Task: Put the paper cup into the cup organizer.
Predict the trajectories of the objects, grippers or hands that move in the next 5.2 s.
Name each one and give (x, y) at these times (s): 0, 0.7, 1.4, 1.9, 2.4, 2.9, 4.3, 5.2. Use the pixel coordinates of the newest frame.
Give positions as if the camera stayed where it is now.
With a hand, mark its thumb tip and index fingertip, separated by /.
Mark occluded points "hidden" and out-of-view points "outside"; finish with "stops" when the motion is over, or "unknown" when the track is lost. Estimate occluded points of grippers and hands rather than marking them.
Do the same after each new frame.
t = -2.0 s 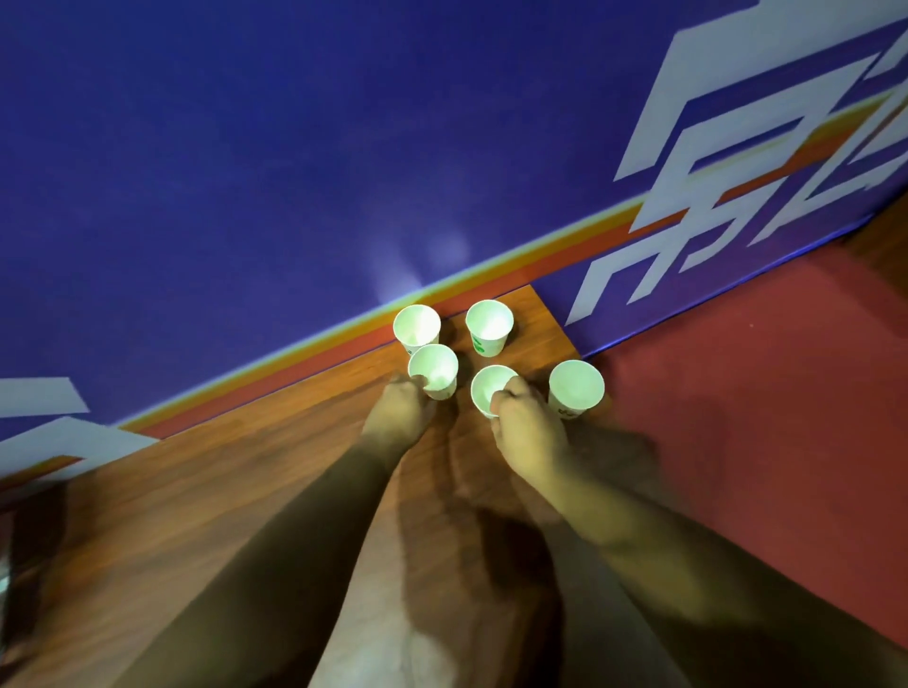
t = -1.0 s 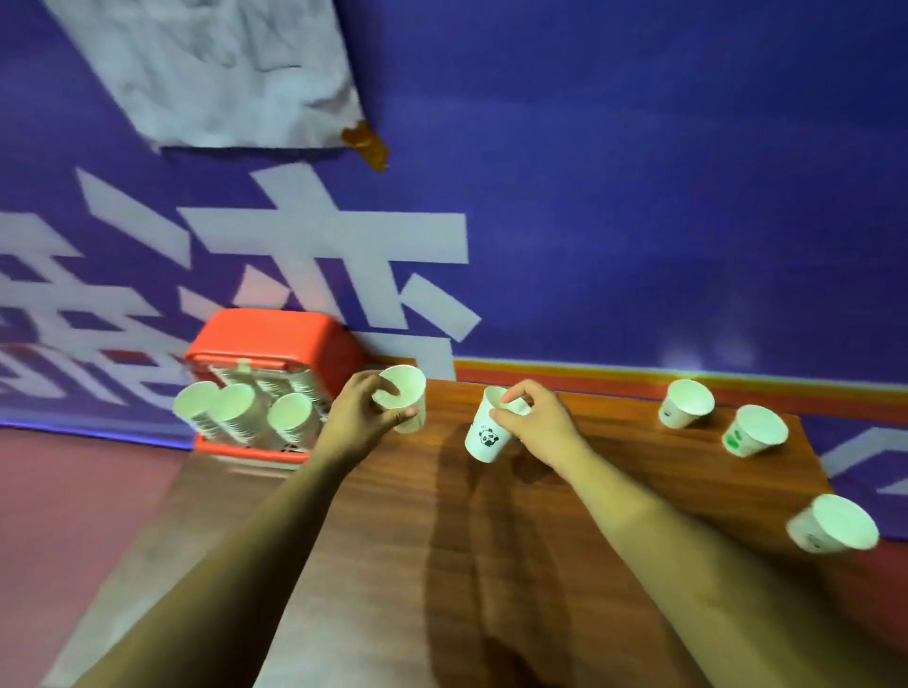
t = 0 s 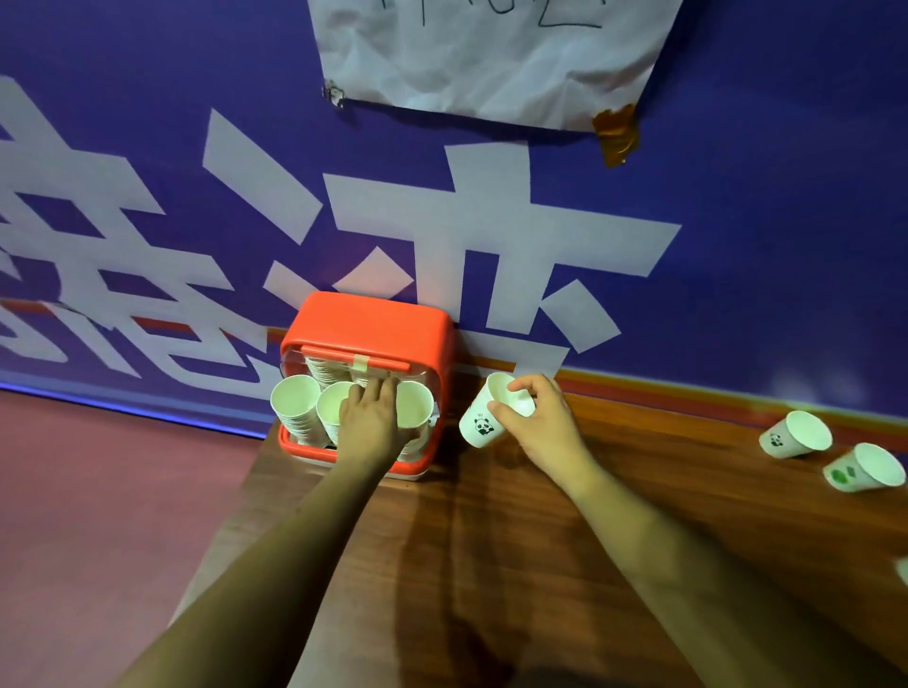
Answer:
white paper cup with panda print: (492, 410) (405, 402) (402, 429) (401, 420) stops
white paper cup with panda print: (794, 436) (794, 436) (794, 436) (794, 436) (794, 436) (794, 436) (750, 431) (393, 396)
white paper cup with green print: (863, 468) (863, 468) (863, 468) (863, 468) (863, 468) (867, 469) (792, 445) (490, 407)
left hand: (418, 437)/(390, 390) (374, 392)/(378, 376) (380, 437)/(389, 405) (379, 439)/(371, 422) (554, 432)/(534, 418) (837, 450)/(801, 425) (800, 459)/(766, 409) (418, 416)/(372, 378)
right hand: (492, 405)/(508, 388) (391, 420)/(414, 375) (397, 448)/(418, 401) (418, 447)/(438, 411) (703, 484)/(721, 462) outside (847, 467)/(860, 432) (486, 429)/(508, 381)

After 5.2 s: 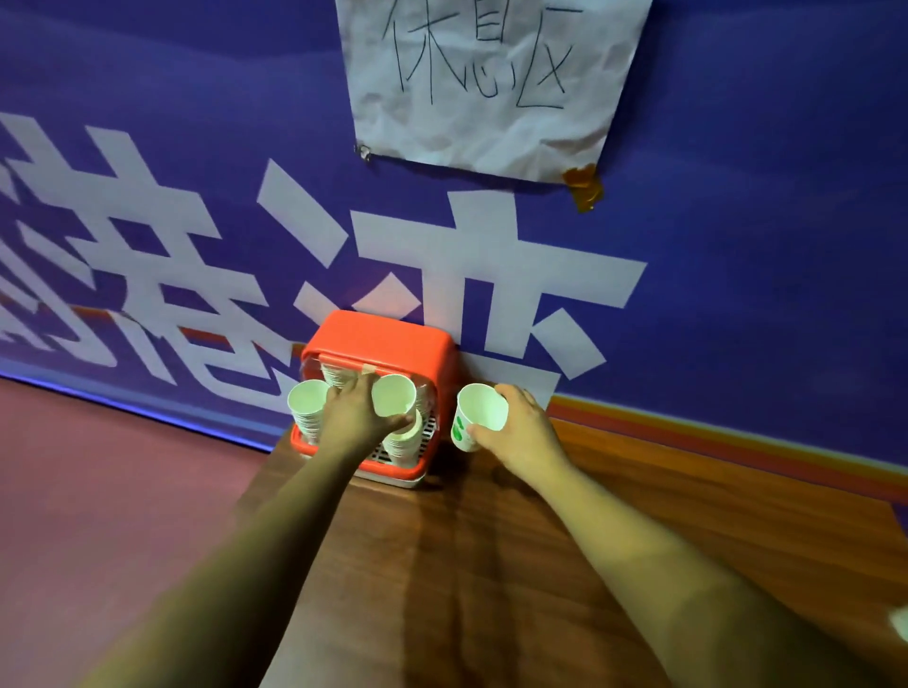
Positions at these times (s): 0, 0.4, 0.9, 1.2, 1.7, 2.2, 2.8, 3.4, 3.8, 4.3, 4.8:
white paper cup with panda print: (394, 401) (405, 419) hidden hidden hidden hidden hidden hidden hidden hidden hidden
white paper cup with green print: (478, 416) (459, 402) (406, 403) (400, 415) (402, 427) (396, 426) (396, 426) (396, 426) (396, 426) (396, 426) hidden
white paper cup with panda print: (899, 623) (899, 623) (899, 623) (899, 623) (899, 623) (899, 623) (899, 623) (904, 612) (878, 566) (648, 467) (415, 411)
left hand: (413, 417)/(377, 382) (411, 438)/(390, 392) (386, 396)/(389, 376) (389, 422)/(384, 389) (385, 440)/(387, 402) (476, 466)/(469, 449) outside/(880, 549) outside outside/(896, 548) (683, 484)/(640, 445) (402, 411)/(398, 390)
right hand: (469, 428)/(493, 390) (450, 414)/(476, 376) (400, 417)/(415, 379) (399, 432)/(409, 389) (395, 445)/(412, 406) (562, 495)/(582, 476) outside outside outside (674, 488)/(673, 453) (403, 421)/(424, 383)

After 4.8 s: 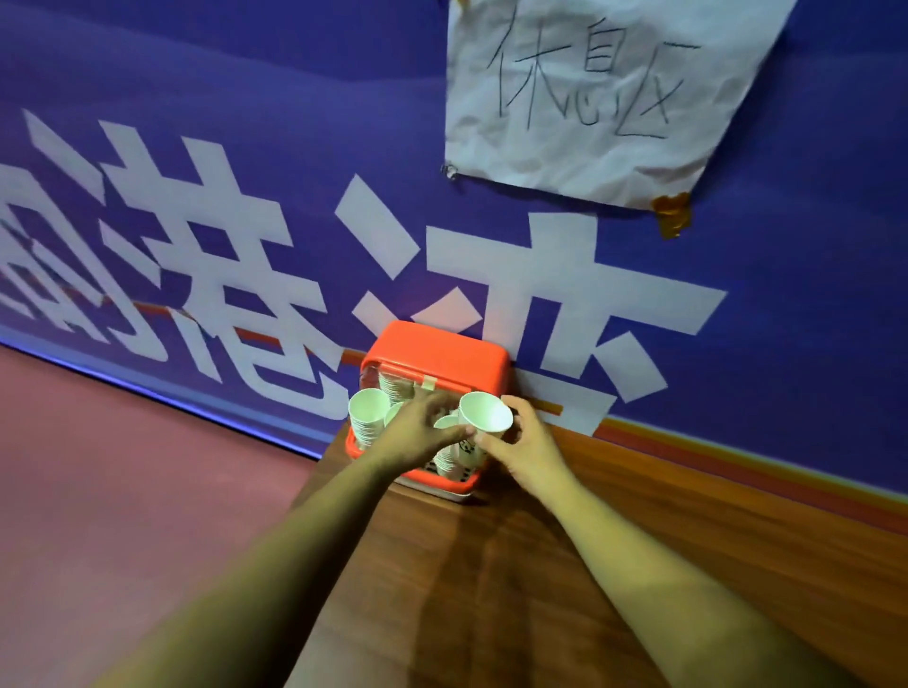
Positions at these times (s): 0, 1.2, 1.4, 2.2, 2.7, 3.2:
white paper cup with panda print: (481, 426) (451, 434) (455, 428) stops
left hand: (476, 426)/(466, 404) (393, 445)/(359, 394) (388, 449)/(357, 392) (381, 431)/(363, 399) (385, 428)/(368, 396) (383, 434)/(363, 401)
right hand: (475, 436)/(494, 399) (438, 456)/(469, 422) (444, 448)/(474, 420) (408, 455)/(414, 444) (419, 462)/(418, 447) (421, 459)/(435, 435)

